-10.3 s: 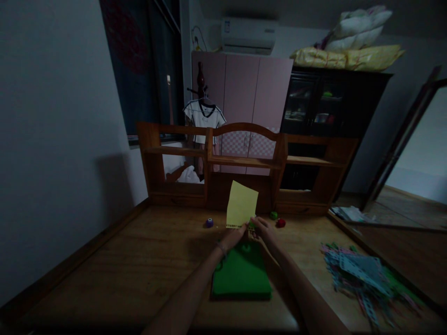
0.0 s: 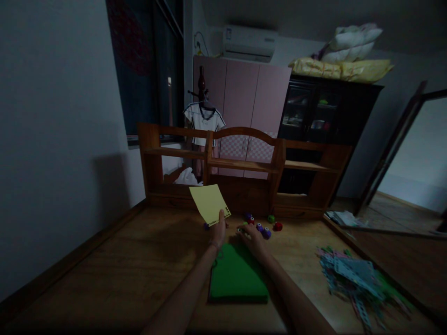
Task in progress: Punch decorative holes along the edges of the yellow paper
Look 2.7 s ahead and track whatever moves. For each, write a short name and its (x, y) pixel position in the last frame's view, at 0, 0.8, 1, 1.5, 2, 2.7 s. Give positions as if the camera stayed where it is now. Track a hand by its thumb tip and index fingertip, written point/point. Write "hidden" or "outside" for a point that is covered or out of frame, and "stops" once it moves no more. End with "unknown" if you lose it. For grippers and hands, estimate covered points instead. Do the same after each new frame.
yellow paper sheet: (210, 204) (228, 203) (230, 200) (232, 200) (224, 203) (220, 204)
left hand: (223, 211)/(228, 222) (235, 214)/(239, 218) (232, 211)/(240, 216) (231, 211)/(234, 212) (237, 218)/(235, 215) (233, 217)/(233, 219)
right hand: (240, 234)/(239, 231) (246, 228)/(247, 212) (244, 229)/(248, 212) (245, 228)/(250, 211) (245, 230)/(244, 212) (260, 230)/(262, 210)

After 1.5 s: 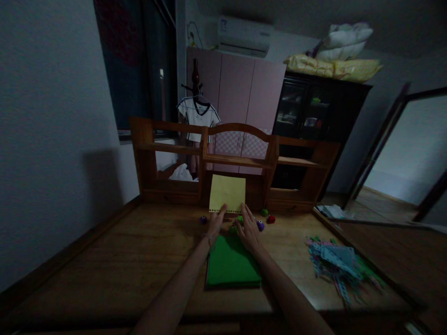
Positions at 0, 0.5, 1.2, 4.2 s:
yellow paper sheet: (227, 195) (219, 198) stops
purple craft punch: (261, 226) (261, 226) hidden (252, 212)
left hand: (227, 206)/(229, 207) (232, 212)/(230, 210) stops
right hand: (239, 221)/(245, 205) (240, 223)/(239, 206) (254, 222)/(256, 204) (257, 215)/(256, 211)

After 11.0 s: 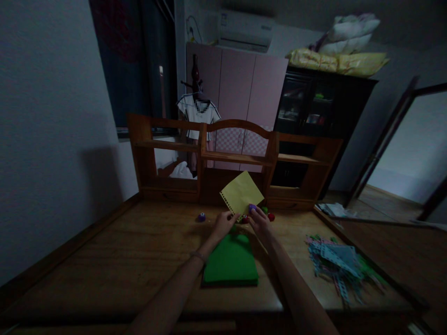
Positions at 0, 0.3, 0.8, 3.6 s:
yellow paper sheet: (242, 195) (240, 192) (219, 191) (241, 195)
purple craft punch: (251, 208) (251, 209) (250, 210) (244, 215)
left hand: (240, 215)/(240, 215) (236, 211)/(235, 217) (225, 206)/(225, 213) (237, 213)/(238, 215)
right hand: (253, 212)/(253, 207) (256, 212)/(255, 207) (255, 211)/(253, 208) (248, 215)/(246, 215)

